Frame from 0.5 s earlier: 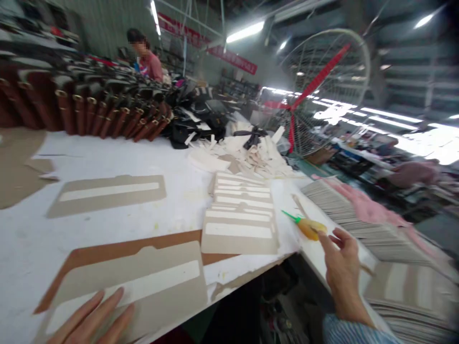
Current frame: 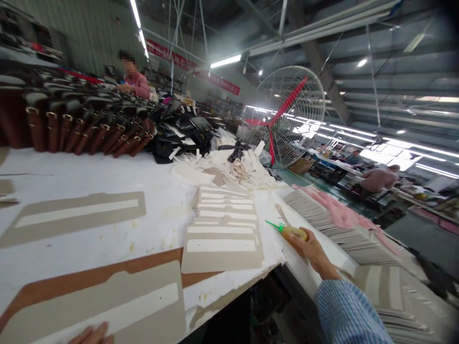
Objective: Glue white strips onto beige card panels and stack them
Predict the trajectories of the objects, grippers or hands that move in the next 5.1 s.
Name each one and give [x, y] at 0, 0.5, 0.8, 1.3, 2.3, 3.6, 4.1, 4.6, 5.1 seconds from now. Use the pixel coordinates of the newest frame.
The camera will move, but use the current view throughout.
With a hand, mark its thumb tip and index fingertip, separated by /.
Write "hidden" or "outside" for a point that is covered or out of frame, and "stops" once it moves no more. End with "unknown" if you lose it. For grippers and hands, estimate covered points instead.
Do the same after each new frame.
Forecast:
yellow glue bottle with green nozzle: [294, 234] [234, 240] [83, 290] [12, 320] [13, 321] [37, 298] [77, 282] [113, 271] [146, 263]
right hand: [293, 229]/[297, 227] [266, 215]/[257, 216] [128, 273]/[145, 245] [57, 305]/[40, 297] [14, 321]/outside [17, 309]/[13, 307] [81, 282]/[82, 280] [125, 266]/[136, 261] [171, 255]/[182, 249]

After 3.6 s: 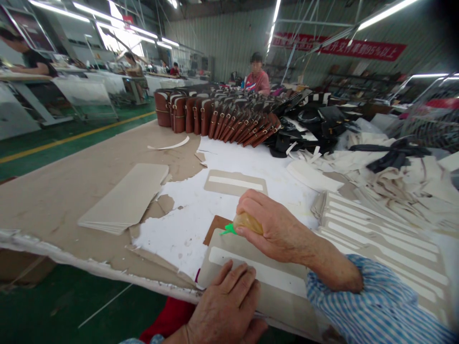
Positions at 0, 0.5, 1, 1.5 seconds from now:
yellow glue bottle with green nozzle: [247, 226] [272, 230] [304, 239] [346, 253]
right hand: [241, 226]/[241, 224] [263, 229]/[265, 228] [290, 236]/[296, 236] [327, 250]/[334, 250]

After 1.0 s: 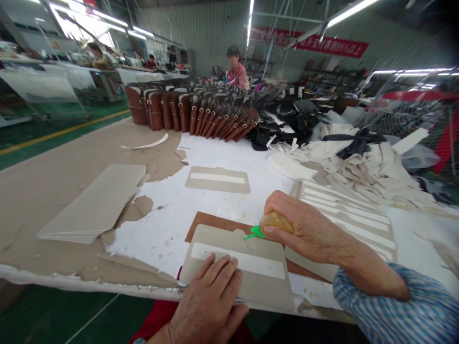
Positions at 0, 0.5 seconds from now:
yellow glue bottle with green nozzle: [276, 226] [313, 234]
right hand: [264, 224]/[270, 224] [297, 234]/[304, 232]

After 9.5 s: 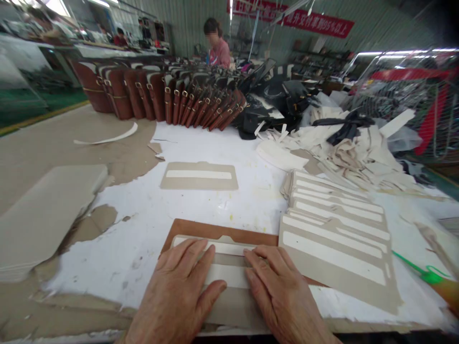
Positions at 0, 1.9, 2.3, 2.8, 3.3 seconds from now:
beige card panel: [226, 277] [300, 272] [316, 251] [333, 252] [332, 257]
white strip: [224, 248] [310, 240] [329, 235] [341, 239] [343, 234]
left hand: [220, 276]/[215, 250] [254, 263]/[255, 250] [290, 274]/[287, 236] [200, 211]/[202, 190] [177, 189]/[174, 180]
right hand: [248, 269]/[241, 255] [400, 291]/[404, 283] [374, 277]/[372, 271] [324, 237]/[313, 229] [221, 187]/[224, 183]

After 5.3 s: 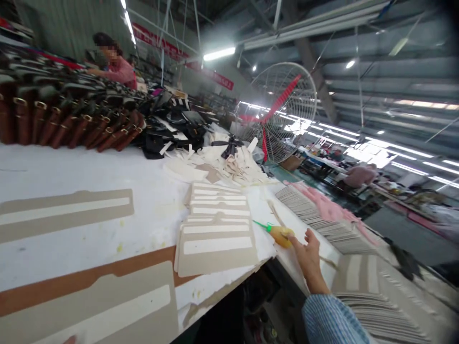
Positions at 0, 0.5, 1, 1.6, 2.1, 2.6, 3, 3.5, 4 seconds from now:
yellow glue bottle with green nozzle: [281, 236] [291, 240] [55, 340] [9, 324] [15, 321] [27, 307] [34, 302] [65, 283] [100, 273]
right hand: [291, 229]/[301, 227] [292, 232]/[297, 230] [169, 270]/[181, 243] [43, 311]/[41, 288] [1, 339]/outside outside outside [7, 319]/[35, 302] [98, 281]/[110, 271]

